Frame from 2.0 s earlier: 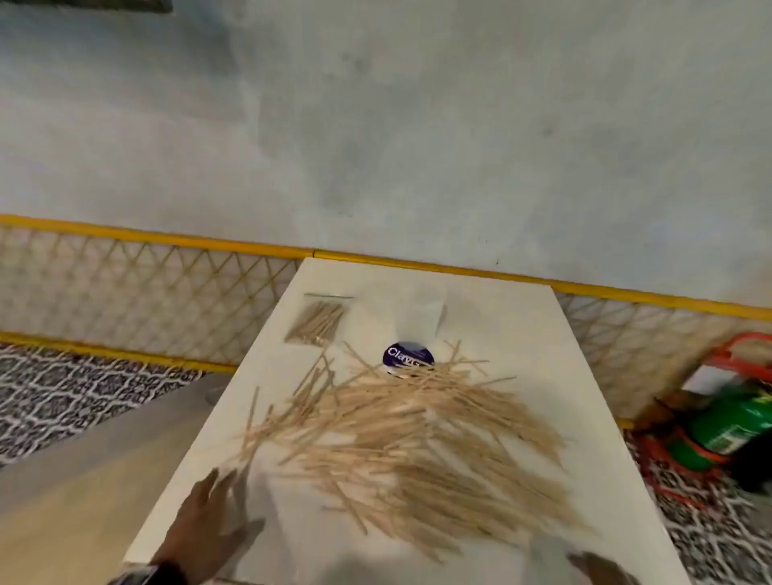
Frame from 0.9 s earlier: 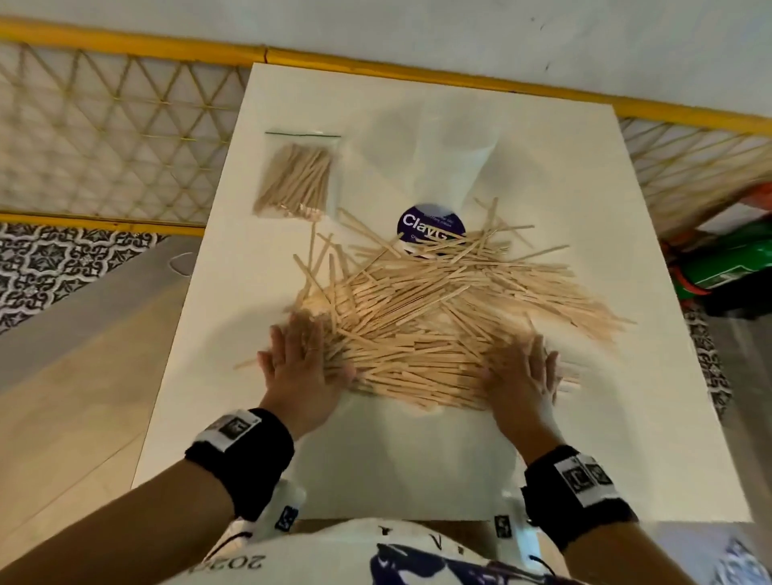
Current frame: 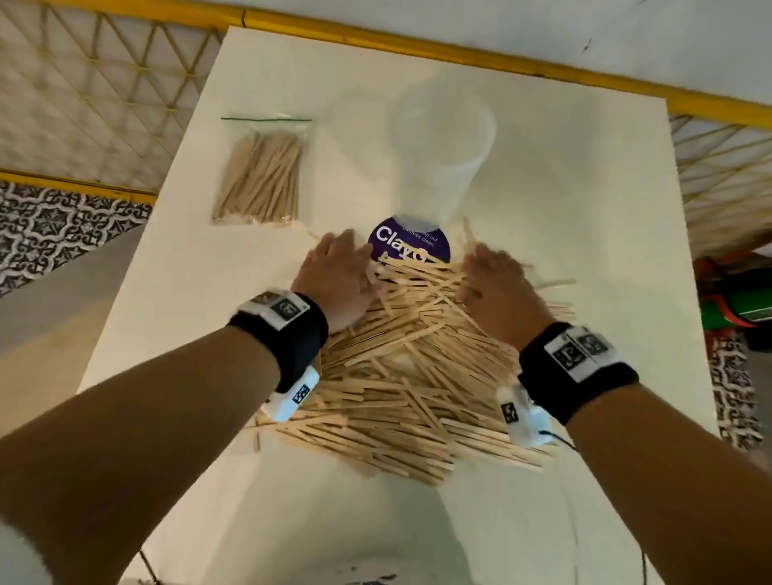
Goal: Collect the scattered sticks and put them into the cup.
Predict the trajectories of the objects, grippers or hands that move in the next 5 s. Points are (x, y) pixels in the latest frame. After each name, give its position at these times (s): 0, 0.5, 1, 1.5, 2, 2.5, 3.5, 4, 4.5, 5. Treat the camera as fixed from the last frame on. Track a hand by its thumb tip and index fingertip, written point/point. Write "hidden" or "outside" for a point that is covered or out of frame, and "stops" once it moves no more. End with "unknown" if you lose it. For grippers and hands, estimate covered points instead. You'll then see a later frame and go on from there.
pile of loose wooden sticks: (410, 362) (411, 389) (381, 418) (362, 405) (362, 405) (362, 405) (362, 405) (362, 405) (360, 412) (364, 444)
bundle of wooden sticks: hidden hidden (406, 326) (402, 315) (423, 213) (434, 221) (390, 224) (470, 79) (426, 197) (426, 197)
left hand: (386, 286)/(372, 254) (374, 308)/(353, 254) (369, 379)/(383, 301) (353, 321)/(349, 297) (385, 248)/(391, 255) (397, 262)/(422, 248) (358, 252)/(380, 257) (307, 300)/(266, 268) (350, 366)/(338, 285) (344, 341)/(338, 301)
right hand: (461, 286)/(466, 270) (487, 345)/(500, 326) (435, 355)/(438, 277) (453, 318)/(450, 316) (432, 225)/(432, 242) (415, 217)/(417, 229) (350, 235)/(345, 232) (439, 93)/(438, 80) (487, 226)/(506, 205) (430, 360)/(438, 313)

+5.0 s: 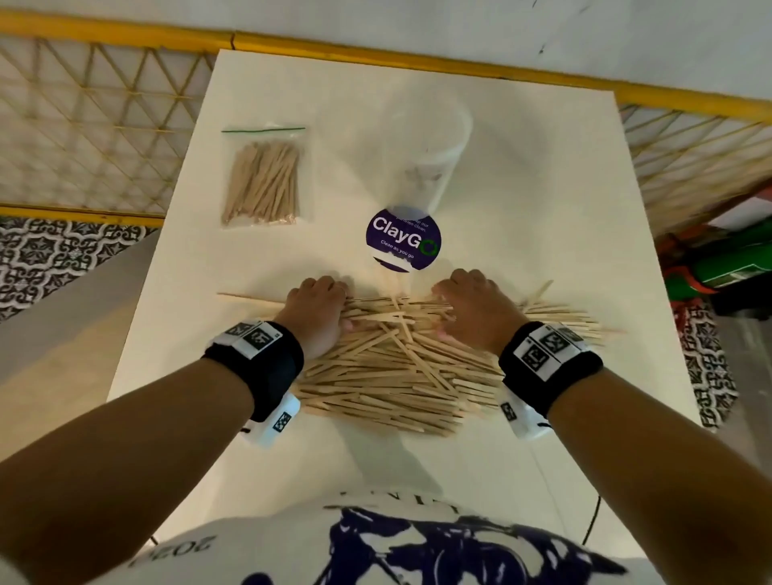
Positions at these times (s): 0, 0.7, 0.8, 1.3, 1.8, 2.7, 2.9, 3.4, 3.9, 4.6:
pile of loose wooden sticks: (398, 362) (359, 369) (359, 369) (359, 369) (359, 369) (359, 369) (359, 369) (359, 369) (359, 369) (405, 354)
bundle of wooden sticks: (392, 310) (372, 286) (363, 263) (401, 186) (391, 186) (453, 120) (431, 123) (391, 211) (417, 165) (417, 165)
left hand: (355, 320)/(345, 285) (314, 298)/(314, 292) (307, 284)/(306, 281) (395, 234)/(406, 221) (411, 182)/(372, 130) (305, 177)/(347, 202) (329, 239)/(376, 251) (376, 238)/(402, 236) (296, 323)/(286, 279) (338, 369)/(323, 305)
right hand: (433, 330)/(436, 289) (441, 294)/(429, 284) (439, 279)/(429, 269) (362, 205)/(383, 209) (380, 213)/(379, 205) (427, 79)/(420, 147) (392, 57)/(396, 113) (356, 198)/(365, 203) (425, 61)/(445, 52) (461, 352)/(480, 306)

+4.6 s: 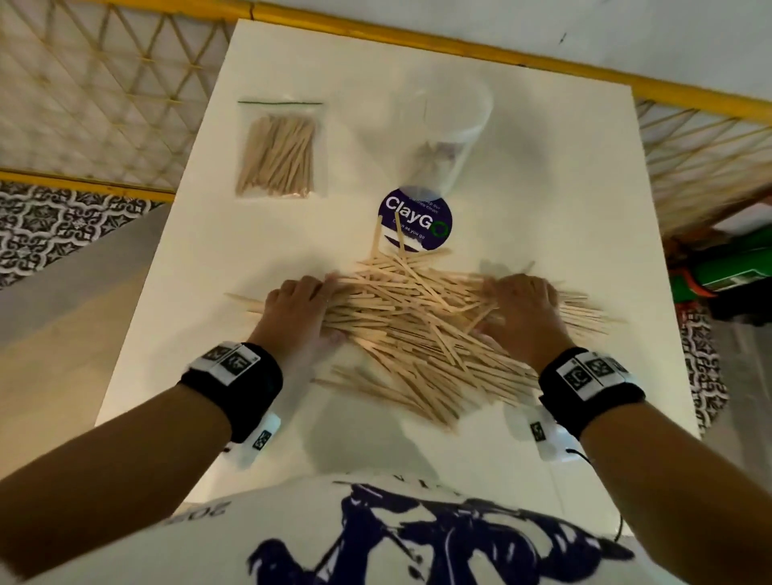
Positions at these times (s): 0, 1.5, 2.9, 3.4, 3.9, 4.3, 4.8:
pile of loose wooden sticks: (416, 326) (422, 327) (422, 327) (428, 339) (412, 336) (411, 337) (409, 318)
bundle of wooden sticks: hidden (434, 188) (442, 126) stops
bundle of wooden sticks: hidden hidden hidden hidden hidden (393, 286) (427, 210)
left hand: (346, 342)/(334, 279) (423, 206)/(420, 195) (414, 247)/(403, 203) (412, 312)/(406, 265) (377, 325)/(367, 265) (345, 295)/(354, 268) (323, 248)/(326, 258)
right hand: (467, 332)/(488, 290) (414, 184)/(409, 194) (483, 7)/outside (404, 283)/(414, 227) (439, 321)/(440, 273) (440, 298)/(437, 282) (455, 239)/(455, 243)

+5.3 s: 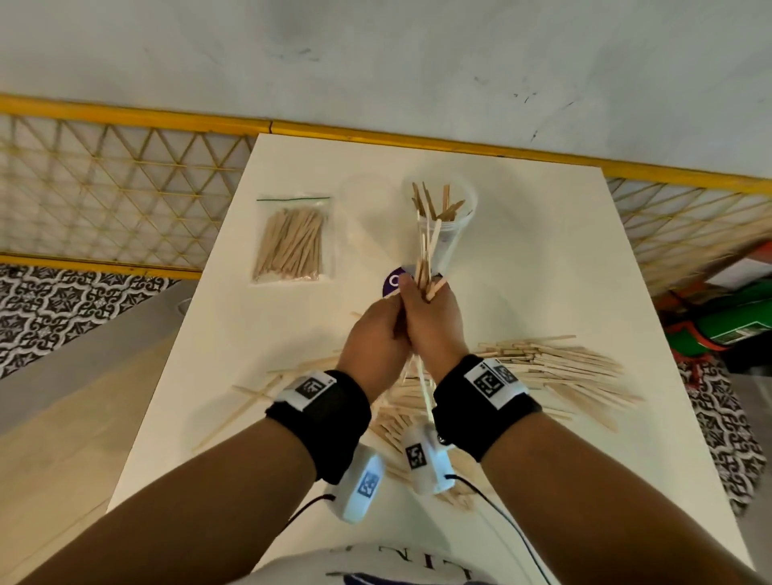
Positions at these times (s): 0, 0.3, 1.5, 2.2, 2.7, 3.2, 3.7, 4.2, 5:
pile of loose wooden sticks: (410, 404) (410, 404) (410, 404) (410, 404) (410, 404) (416, 407) (428, 395) (425, 403) (410, 407)
bundle of wooden sticks: (425, 283) (426, 282) (423, 253) (431, 198) hidden hidden hidden hidden hidden
bundle of wooden sticks: hidden hidden hidden hidden hidden hidden hidden (422, 357) (422, 312)
left hand: (411, 322)/(427, 312) (395, 300)/(401, 288) (393, 302)/(412, 295) (368, 281)/(371, 291) (287, 378)/(250, 349) (383, 462)/(359, 365) (403, 407)/(377, 313) (374, 368)/(369, 344) (382, 338)/(385, 350)
right hand: (402, 275)/(403, 283) (411, 273)/(408, 280) (386, 244)/(402, 219) (422, 141)/(438, 138) (519, 319)/(524, 311) (420, 431)/(458, 357) (459, 417)/(482, 330) (484, 370)/(469, 352) (422, 310)/(433, 334)

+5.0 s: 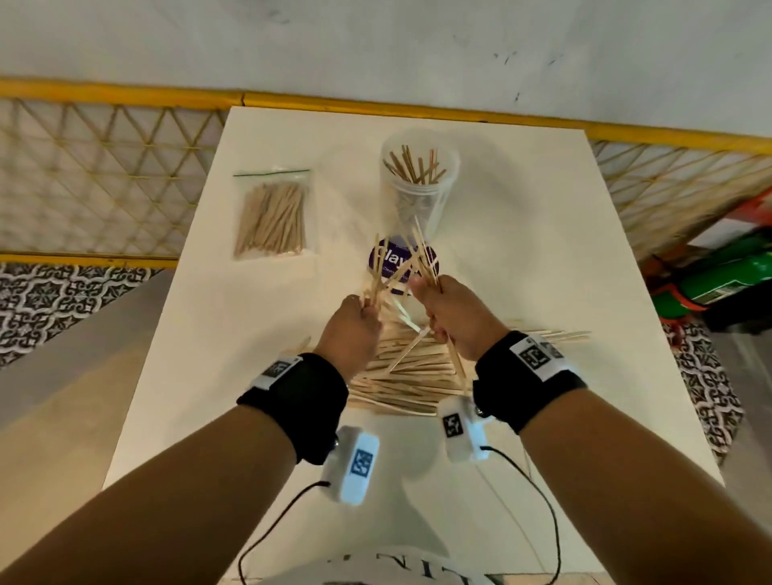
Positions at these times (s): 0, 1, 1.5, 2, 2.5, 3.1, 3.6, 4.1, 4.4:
bundle of wooden sticks: (408, 277) (417, 246) (374, 248) (430, 224) (436, 210) (462, 158) (471, 89) (410, 169) hidden
left hand: (369, 306)/(373, 318) (400, 286)/(396, 286) (364, 194)/(388, 228) (336, 191)/(355, 219) (433, 306)/(416, 272) (352, 257)/(399, 281) (351, 258)/(376, 273) (329, 420)/(295, 340) (367, 451)/(334, 349)
right hand: (408, 275)/(419, 299) (395, 241)/(399, 250) (352, 275)/(365, 270) (391, 229)/(395, 231) (413, 189)/(407, 218) (418, 146)/(418, 159) (442, 77)/(441, 81) (472, 153)/(474, 150) (453, 323)/(454, 302)

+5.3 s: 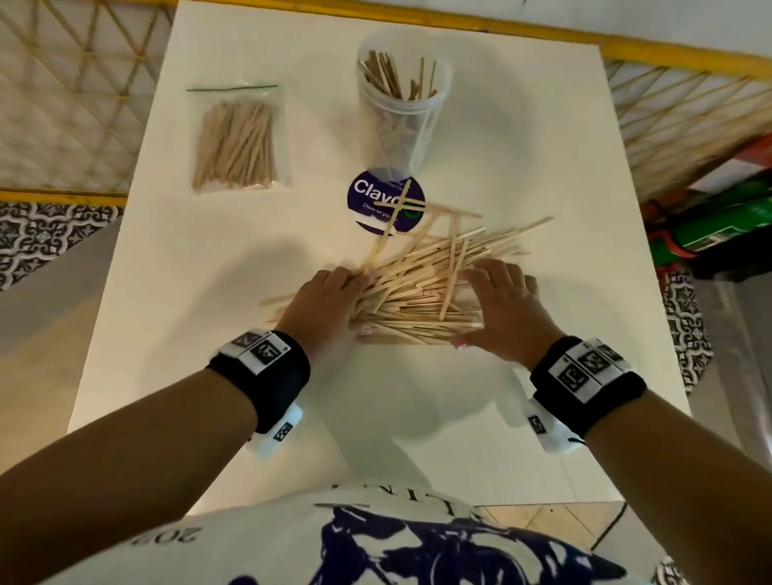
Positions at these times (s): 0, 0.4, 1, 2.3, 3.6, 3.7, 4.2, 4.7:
pile of loose wooden sticks: (416, 289) (398, 293) (400, 284) stops
bundle of wooden sticks: hidden (393, 274) (371, 267) (377, 166) (400, 67) (400, 67) hidden hidden
left hand: (372, 329)/(369, 271) (354, 319)/(340, 247) (302, 292)/(300, 288) (405, 144)/(395, 138) (376, 102)/(355, 97) (394, 111)/(349, 72) (403, 108)/(357, 39) (382, 148)/(330, 97)
right hand: (453, 351)/(462, 270) (438, 309)/(423, 245) (446, 248)/(431, 244) (362, 208)/(358, 221) outside outside (378, 78)/(388, 94) (442, 11)/(430, 10)

